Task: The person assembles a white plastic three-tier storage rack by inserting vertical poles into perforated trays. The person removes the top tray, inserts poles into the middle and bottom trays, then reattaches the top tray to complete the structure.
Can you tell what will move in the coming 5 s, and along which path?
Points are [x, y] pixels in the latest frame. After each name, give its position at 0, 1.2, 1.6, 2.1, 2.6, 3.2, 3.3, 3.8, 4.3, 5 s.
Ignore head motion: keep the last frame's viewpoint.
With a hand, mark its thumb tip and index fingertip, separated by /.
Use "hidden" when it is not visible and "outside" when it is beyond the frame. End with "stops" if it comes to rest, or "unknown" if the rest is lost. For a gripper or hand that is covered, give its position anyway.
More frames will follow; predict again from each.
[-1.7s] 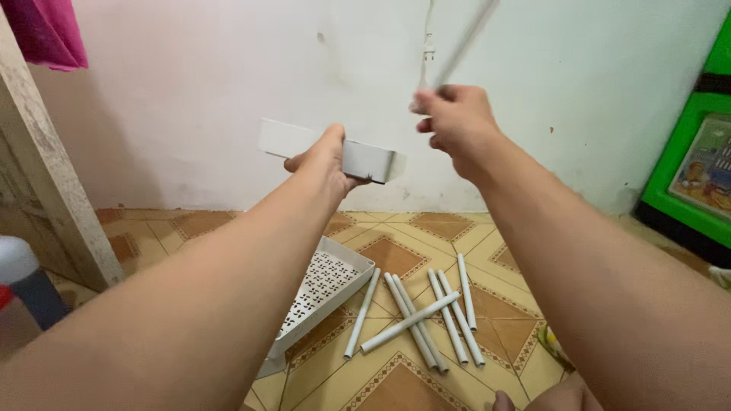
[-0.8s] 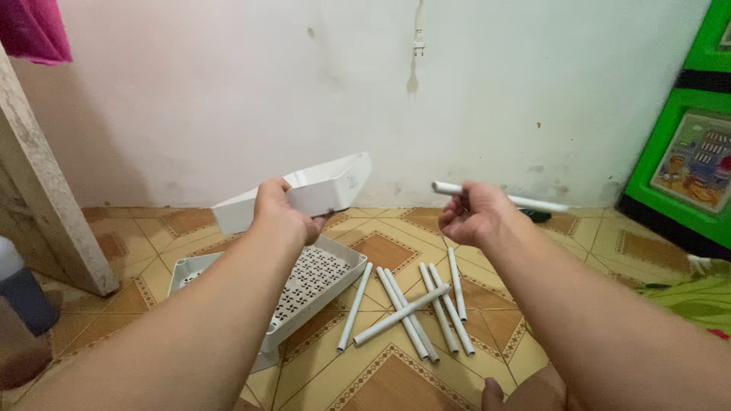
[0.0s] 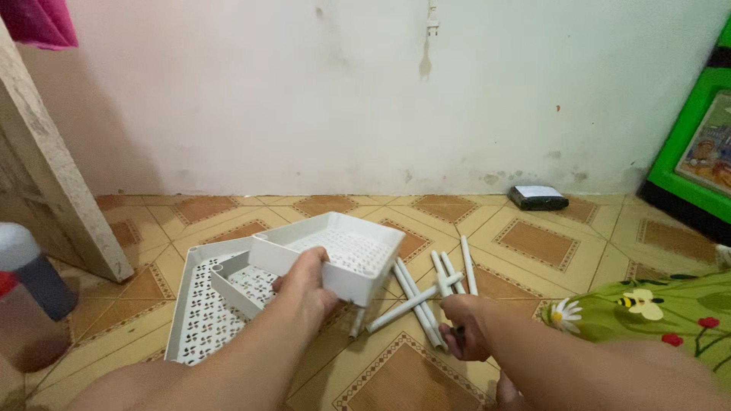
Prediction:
white perforated plastic tray: [331, 253] [355, 233] [342, 181] [324, 136] [321, 128] [330, 119] [330, 121] [333, 118] [324, 98] [303, 162]
white plastic pole: hidden [446, 203] [447, 124] [428, 66] [416, 45] [432, 21] [430, 22] [451, 26] [431, 13] [379, 120]
left hand: [329, 257]/[312, 266] [350, 239]/[363, 248] [342, 181]/[310, 206] [335, 136]/[296, 159] [329, 127]/[295, 153] [334, 97]/[310, 136] [332, 97]/[315, 129] [336, 102]/[314, 136] [326, 82]/[296, 125] [303, 163]/[273, 186]
right hand: [445, 303]/[444, 324] [423, 226]/[418, 236] [398, 170]/[402, 173] [392, 141]/[406, 139] [387, 116]/[396, 119] [404, 73]/[416, 75] [420, 38]/[412, 43] [410, 72]/[439, 77] [407, 64]/[408, 62] [416, 285]/[400, 297]

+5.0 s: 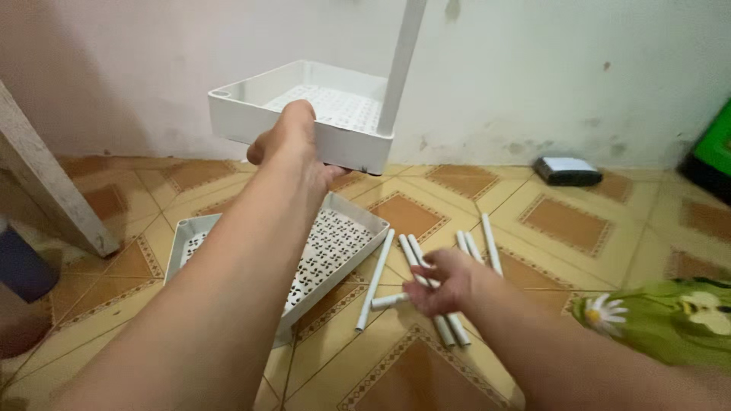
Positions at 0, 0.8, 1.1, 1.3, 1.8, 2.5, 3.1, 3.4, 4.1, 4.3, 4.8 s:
white perforated plastic tray: [308, 114] [327, 152] [336, 126] [347, 104] [379, 26] [361, 61] [284, 40] [269, 31] [269, 45] [275, 46] [273, 27]
white plastic pole: [402, 63] [406, 96] [424, 39] outside outside outside outside outside outside outside outside
white plastic pole: [400, 299] [499, 157] [465, 37] [470, 13] outside outside outside outside outside outside outside
left hand: [308, 114]/[273, 142] [327, 156]/[293, 183] [346, 127]/[321, 163] [356, 101]/[330, 143] [232, 27]/[327, 78] [318, 43]/[332, 68] [337, 47]/[340, 51] [332, 40]/[335, 42] [338, 53]/[332, 53] [344, 50]/[339, 54] [343, 28]/[340, 32]
right hand: [431, 260]/[412, 272] [470, 164]/[466, 169] [420, 75]/[440, 108] [412, 69]/[446, 86] outside outside/[590, 11] outside/[486, 24] outside/[481, 17] [440, 47]/[449, 74] [445, 41]/[442, 60] [432, 37]/[461, 33]

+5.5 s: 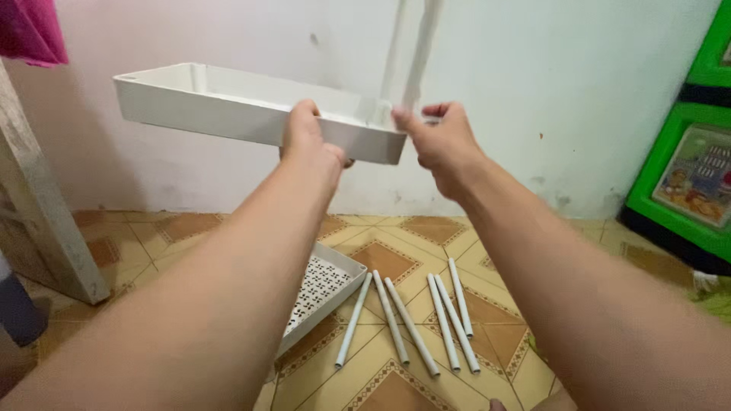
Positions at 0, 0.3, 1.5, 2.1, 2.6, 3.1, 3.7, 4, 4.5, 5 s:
white perforated plastic tray: [263, 112] [277, 136] [290, 177] [349, 146] [370, 159] [346, 165] [340, 154] [345, 154] [344, 148] [331, 160]
white plastic pole: [393, 51] [397, 70] [390, 123] [445, 75] [424, 72] [418, 71] [411, 69] [412, 63] [383, 71] [353, 79]
white plastic pole: [421, 57] [416, 76] [415, 136] [495, 79] [497, 76] [492, 83] [486, 92] [496, 72] [481, 89] [430, 75]
white plastic pole: [412, 326] [412, 326] [451, 176] [530, 137] [562, 152] [445, 69] [384, 72] [373, 73] [416, 67] [382, 80]
left hand: [318, 107]/[314, 114] [323, 126]/[325, 126] [331, 170]/[335, 172] [160, 133]/[253, 140] [283, 143]/[292, 146] [330, 151]/[319, 158] [328, 151]/[313, 154] [328, 147]/[312, 152] [348, 142]/[296, 161] [344, 151]/[294, 175]
right hand: [398, 113]/[420, 117] [392, 129]/[401, 139] [444, 169]/[438, 202] [474, 136]/[470, 158] [518, 138]/[500, 156] [381, 120]/[382, 124] [348, 153]/[358, 146] [341, 150]/[351, 143] [346, 137]/[365, 144] [394, 132]/[394, 153]

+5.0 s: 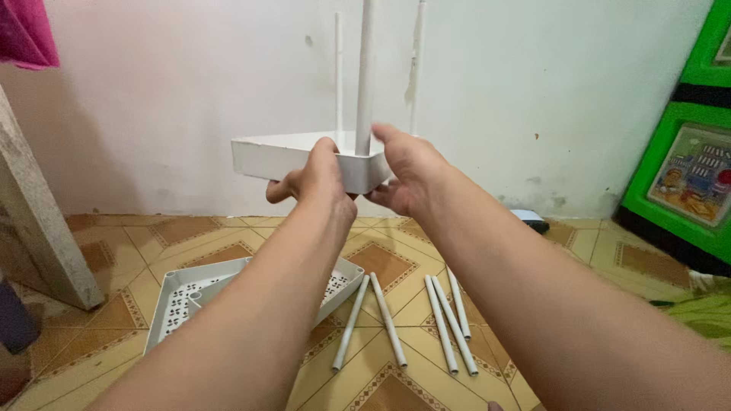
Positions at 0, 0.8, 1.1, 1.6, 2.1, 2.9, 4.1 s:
white perforated plastic tray: [320, 158] [332, 214] [314, 211] [305, 215] [291, 184] [272, 158] [382, 203]
white perforated plastic tray: [291, 295] [291, 295] [291, 295] [291, 295] [291, 295] [291, 295] [274, 301]
white plastic pole: [339, 74] [257, 124] [220, 145] [224, 139] [185, 94] [147, 50] [327, 107]
white plastic pole: [417, 69] [335, 122] [292, 137] [295, 137] [273, 90] [249, 47] [380, 103]
white plastic pole: [365, 74] [435, 148] [403, 151] [416, 156] [417, 100] [431, 56] [517, 142]
white plastic pole: [455, 324] [455, 324] [448, 311] [464, 270] [477, 145] [402, 85] [498, 146]
left hand: [332, 148]/[283, 174] [307, 216]/[317, 217] [305, 220]/[313, 219] [306, 223]/[307, 227] [311, 187]/[280, 202] [311, 168]/[273, 182] [357, 288]/[308, 281]
right hand: [382, 127]/[384, 149] [436, 232]/[413, 248] [437, 355]/[453, 362] [425, 293]/[428, 297] [425, 153]/[415, 164] [361, 169]/[364, 165] [443, 205]/[450, 210]

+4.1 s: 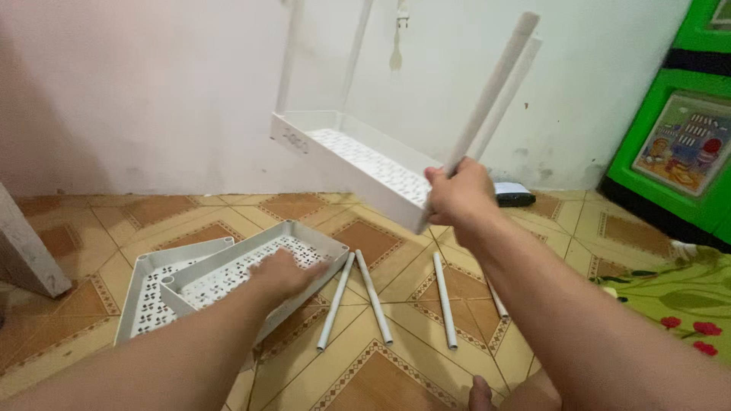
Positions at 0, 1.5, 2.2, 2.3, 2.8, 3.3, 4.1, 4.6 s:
white perforated plastic tray: [360, 169] [324, 298] [325, 306] stops
white perforated plastic tray: [254, 277] [215, 49] [318, 141] [315, 144] [316, 152] [306, 154] [314, 175] [318, 176]
white plastic pole: [289, 55] [210, 271] [212, 285] stops
white plastic pole: [355, 55] [235, 219] [230, 242] stops
white plastic pole: [505, 103] [384, 199] [383, 232] stops
white plastic pole: [485, 103] [422, 237] [427, 241] [426, 244] [428, 247] [420, 253] [428, 263] [428, 263]
left hand: [341, 261]/[290, 256] [166, 137]/[181, 121] [215, 191]/[225, 192] [208, 193]/[219, 197] [203, 198]/[218, 191] [197, 201]/[210, 193] [200, 206]/[214, 201] [190, 182]/[176, 181]
right hand: [427, 173]/[435, 178] [409, 282]/[414, 286] [417, 214]/[423, 217] [416, 216]/[423, 220] [433, 187]/[425, 191] [451, 177]/[417, 194] [453, 179]/[429, 202] [453, 172]/[424, 206]

